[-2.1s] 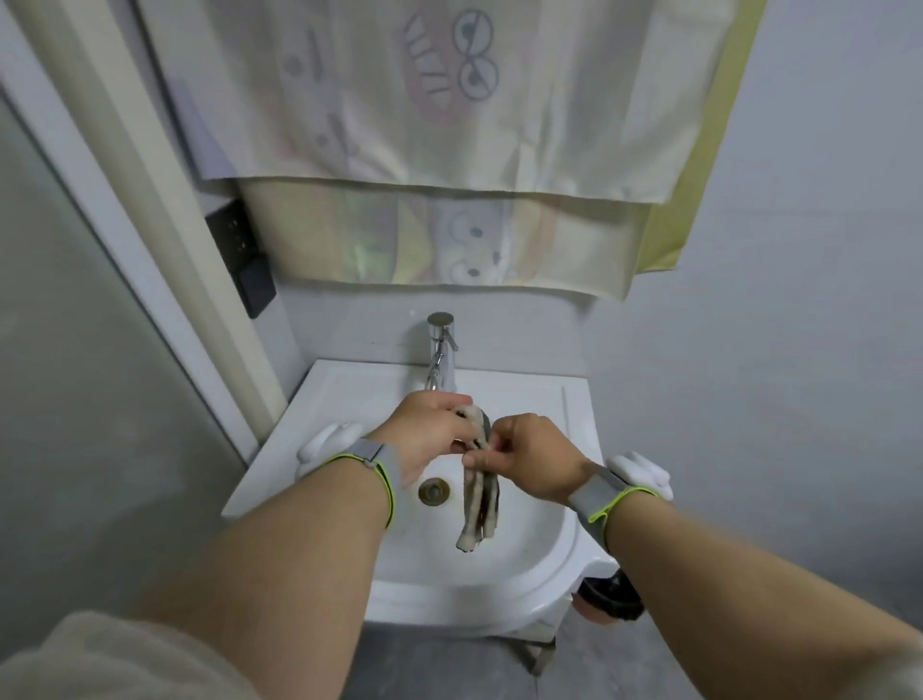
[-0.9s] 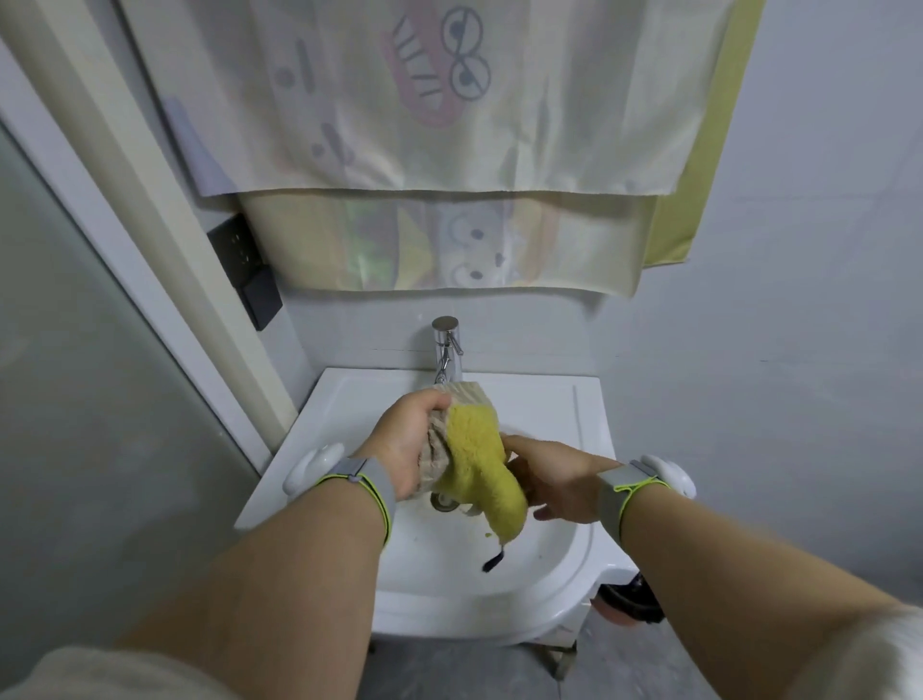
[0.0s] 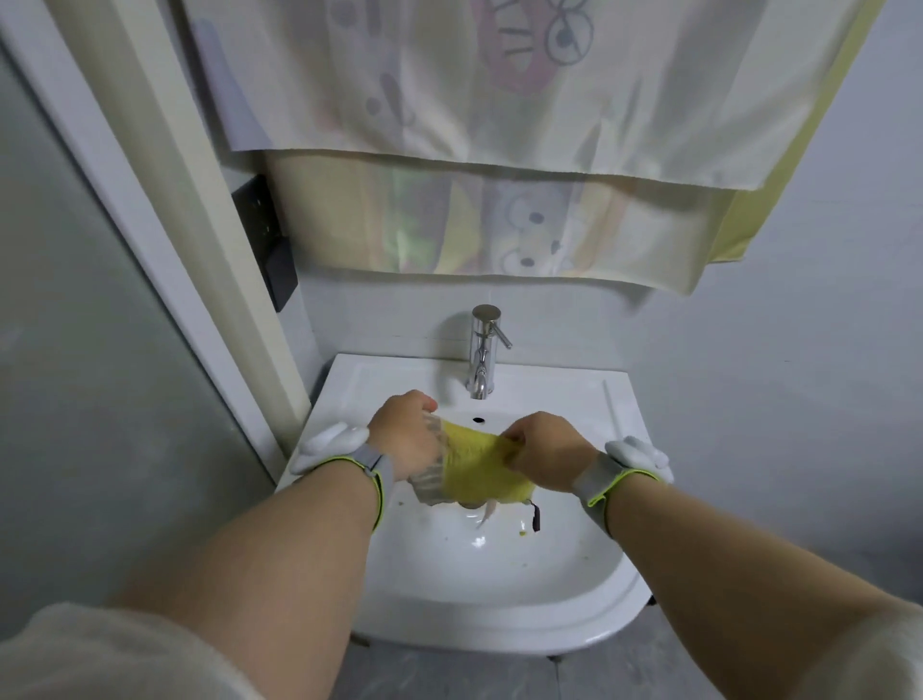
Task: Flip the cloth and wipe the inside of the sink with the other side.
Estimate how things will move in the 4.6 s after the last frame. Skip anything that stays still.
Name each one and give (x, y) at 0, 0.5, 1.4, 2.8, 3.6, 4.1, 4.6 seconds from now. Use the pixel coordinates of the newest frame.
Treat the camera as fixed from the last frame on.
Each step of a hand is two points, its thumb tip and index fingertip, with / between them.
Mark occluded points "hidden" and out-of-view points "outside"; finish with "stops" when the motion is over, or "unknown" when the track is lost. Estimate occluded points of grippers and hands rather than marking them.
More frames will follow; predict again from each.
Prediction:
yellow and grey cloth: (473, 465) (452, 438) (405, 497) (396, 477) (399, 480) (406, 490) (411, 508)
left hand: (432, 436)/(433, 403) (409, 403)/(400, 417) (377, 473)/(378, 454) (360, 446)/(364, 443) (360, 452)/(366, 447) (363, 458)/(370, 452) (361, 503)/(360, 501)
right hand: (515, 450)/(501, 432) (481, 405)/(489, 413) (425, 481)/(440, 461) (359, 474)/(385, 458) (358, 487)/(379, 469) (369, 512)/(384, 483) (375, 534)/(379, 497)

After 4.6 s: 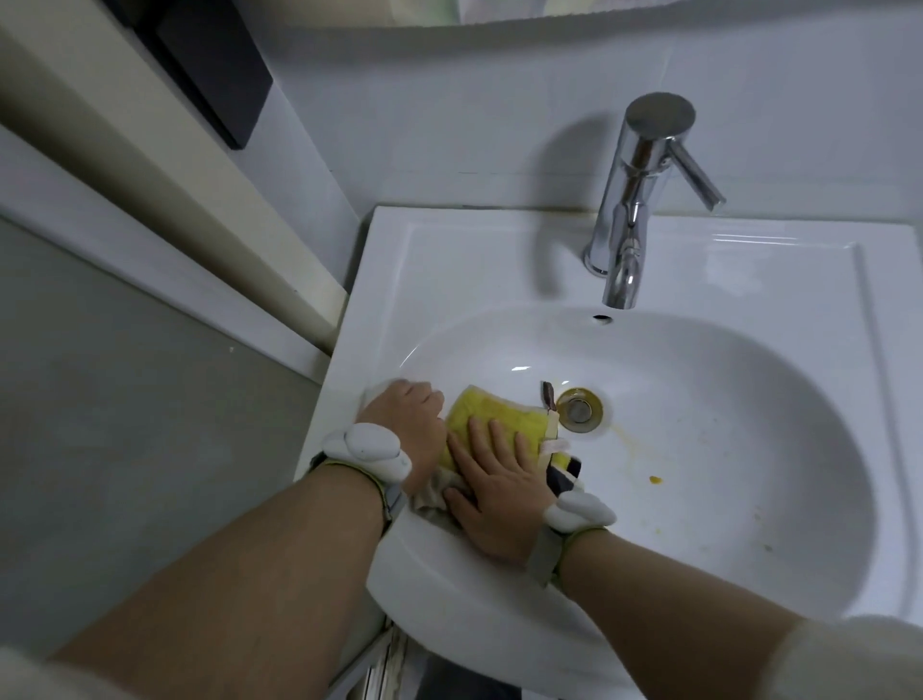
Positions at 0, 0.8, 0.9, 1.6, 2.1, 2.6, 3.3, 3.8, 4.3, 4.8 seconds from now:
yellow and grey cloth: (495, 447) (508, 463) (509, 453) (538, 491) (516, 490) (585, 520) (666, 543) (670, 547) (678, 533) (654, 449)
left hand: (425, 440)/(424, 430) (428, 444)/(433, 417) (433, 443)/(440, 414) (439, 487)/(453, 444) (438, 473)/(444, 444) (466, 479)/(465, 475) (509, 517)/(503, 500) (531, 516)/(523, 504) (535, 513)/(541, 511) (517, 486)/(520, 487)
right hand: (446, 485)/(450, 427) (472, 503)/(464, 444) (466, 493)/(462, 434) (498, 532)/(489, 478) (465, 524)/(466, 465) (547, 557)/(533, 508) (644, 590)/(607, 552) (659, 598)/(614, 563) (638, 574)/(612, 528) (615, 507)/(593, 442)

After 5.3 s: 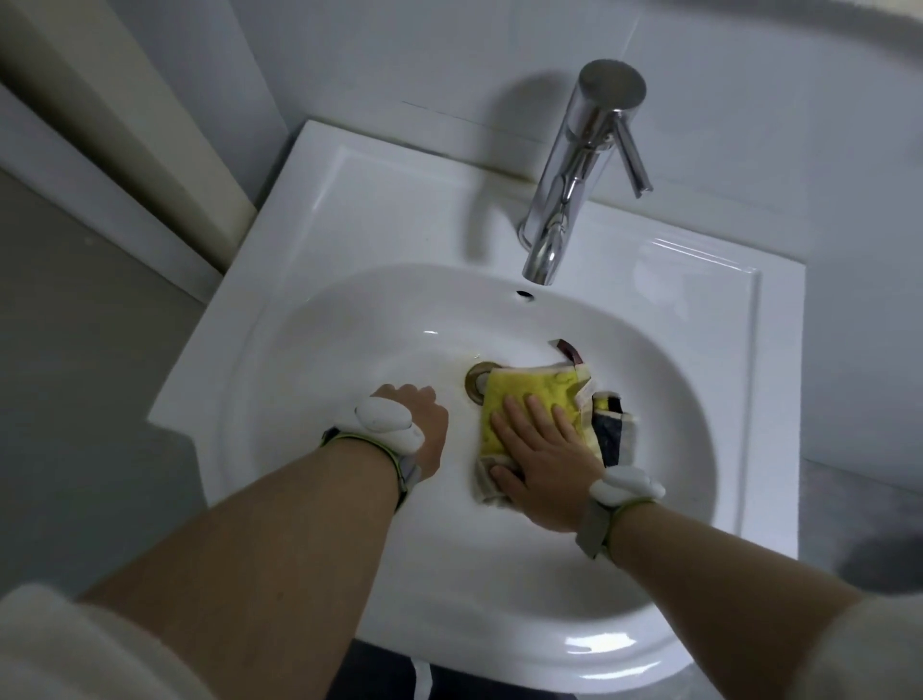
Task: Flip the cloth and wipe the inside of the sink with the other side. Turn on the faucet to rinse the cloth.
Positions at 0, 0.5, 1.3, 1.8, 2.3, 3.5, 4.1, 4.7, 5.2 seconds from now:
yellow and grey cloth: (544, 426) (553, 431) (599, 484) (622, 487) (623, 491) (501, 395) (491, 397) (421, 381) (415, 376)
left hand: (419, 437)/(422, 424) (450, 438)/(455, 413) unknown
right hand: (497, 464)/(498, 405) (506, 471)/(508, 412) (564, 528)/(563, 470) (588, 530)/(586, 472) (596, 518)/(589, 470) (445, 421)/(450, 380) (442, 425)/(441, 381) (494, 433)/(493, 410) (488, 379)/(505, 385)

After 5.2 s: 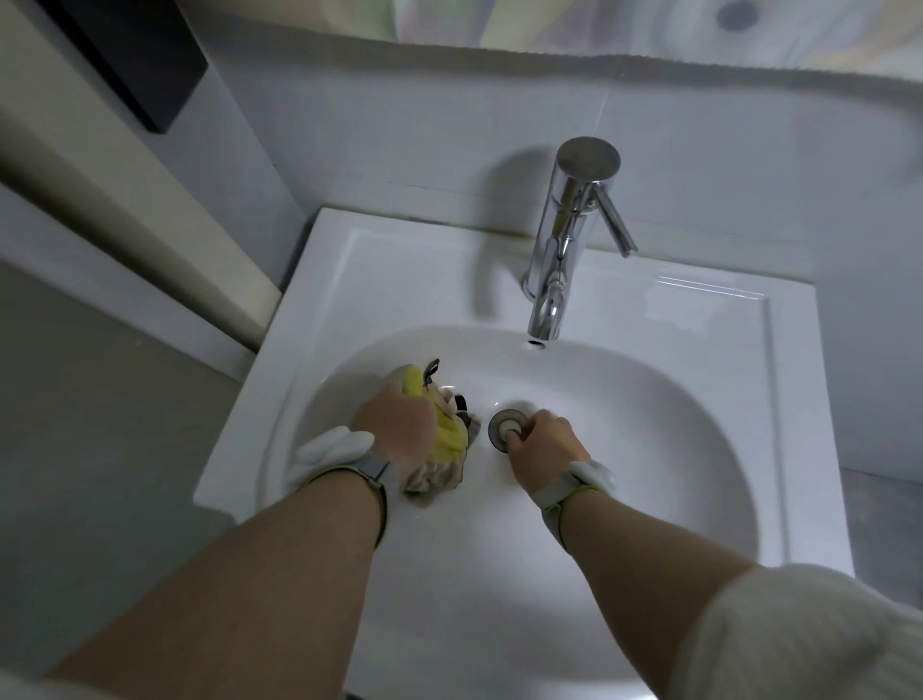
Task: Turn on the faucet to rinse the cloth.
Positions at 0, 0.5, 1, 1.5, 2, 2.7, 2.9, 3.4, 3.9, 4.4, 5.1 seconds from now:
yellow and grey cloth: (437, 436) (436, 435) (446, 432) (512, 414) (555, 397) (545, 390) (546, 390) (543, 393) (517, 445) (515, 432) (515, 422)
chrome faucet lever: (614, 222) (614, 222) (614, 222) (614, 222) (613, 214) (613, 198) (612, 198) (617, 207) stops
left hand: (399, 388)/(407, 404) (407, 389)/(415, 413) (455, 410)/(453, 436) (512, 372)/(499, 376) (533, 327)/(540, 353) (518, 323)/(519, 348) (521, 324)/(521, 346) (519, 332)/(520, 350) (522, 384)/(531, 396) (517, 453)/(492, 446) (474, 427)/(469, 411)
right hand: (509, 427)/(528, 432) (506, 428)/(520, 436) (510, 427)/(524, 431) (609, 336)/(599, 354) (643, 206)/(605, 285) (631, 210)/(669, 261) (630, 212)/(661, 255) (702, 197)/(630, 285) (534, 384)/(528, 365) (539, 375)/(536, 382) (554, 391)/(543, 389)

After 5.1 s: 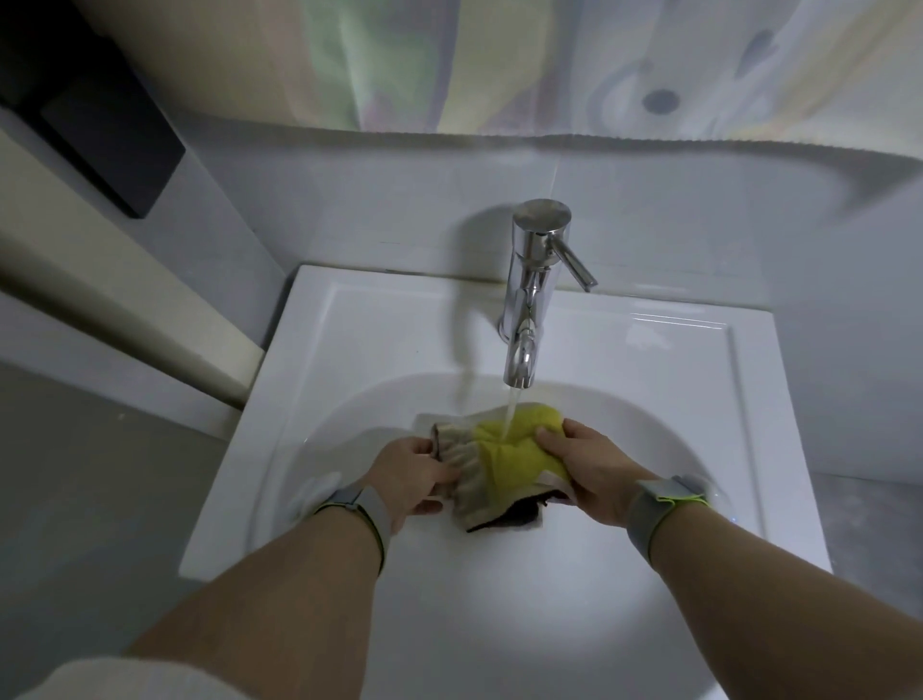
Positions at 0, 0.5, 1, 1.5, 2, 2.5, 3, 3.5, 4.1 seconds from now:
yellow and grey cloth: (500, 463) (487, 465) (494, 467) (477, 498) (488, 497) (485, 486) (494, 485) (496, 460) (496, 495)
left hand: (461, 472)/(455, 454) (437, 454)/(448, 444) (478, 429)/(478, 445) (468, 408)/(495, 444) (479, 445)/(497, 463) (462, 407)/(500, 447) (472, 499)/(453, 489) (479, 412)/(485, 418) (487, 426)/(500, 455)
right hand: (536, 430)/(526, 428) (537, 454)/(519, 439) (513, 463)/(525, 430) (495, 420)/(487, 440) (520, 434)/(512, 457) (476, 447)/(480, 438) (561, 444)/(529, 422) (538, 437)/(525, 422) (517, 428)/(504, 459)

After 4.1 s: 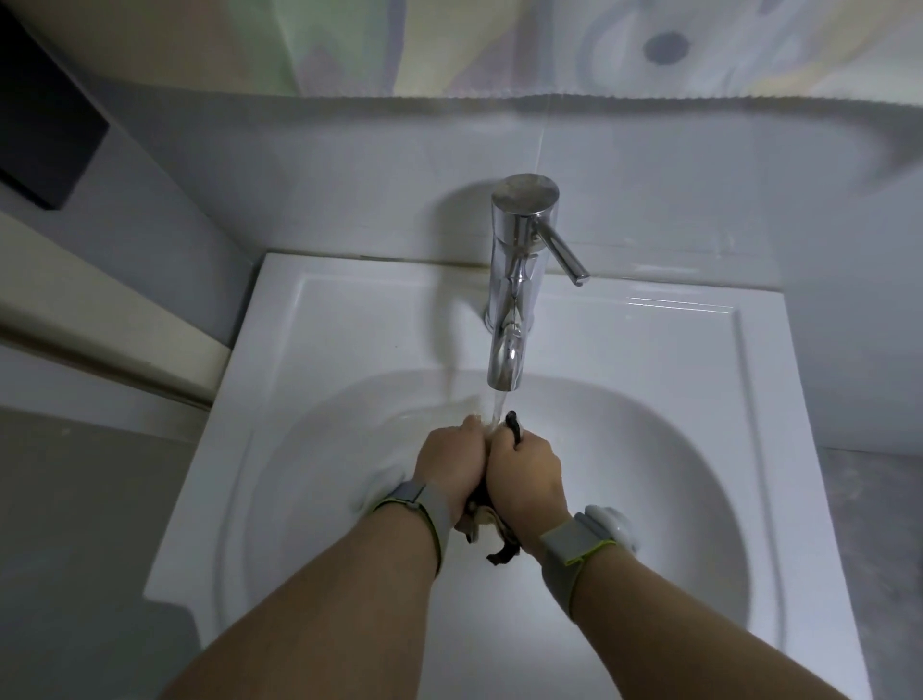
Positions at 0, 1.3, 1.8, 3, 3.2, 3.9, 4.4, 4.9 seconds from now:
yellow and grey cloth: (486, 498) (476, 519) (493, 500) (479, 518) (479, 516) (465, 466) (472, 474) (487, 474)
left hand: (475, 423)/(490, 454) (487, 422)/(508, 454) (497, 457)/(509, 472) (481, 431)/(497, 447) (468, 439)/(489, 459) (415, 438)/(430, 422) (441, 436)/(430, 482) (452, 463)/(444, 467)
right hand: (508, 426)/(494, 459) (497, 420)/(483, 451) (484, 457)/(498, 469) (500, 422)/(484, 446) (495, 430)/(483, 457) (474, 524)/(494, 489) (544, 450)/(541, 474) (530, 488)/(516, 470)

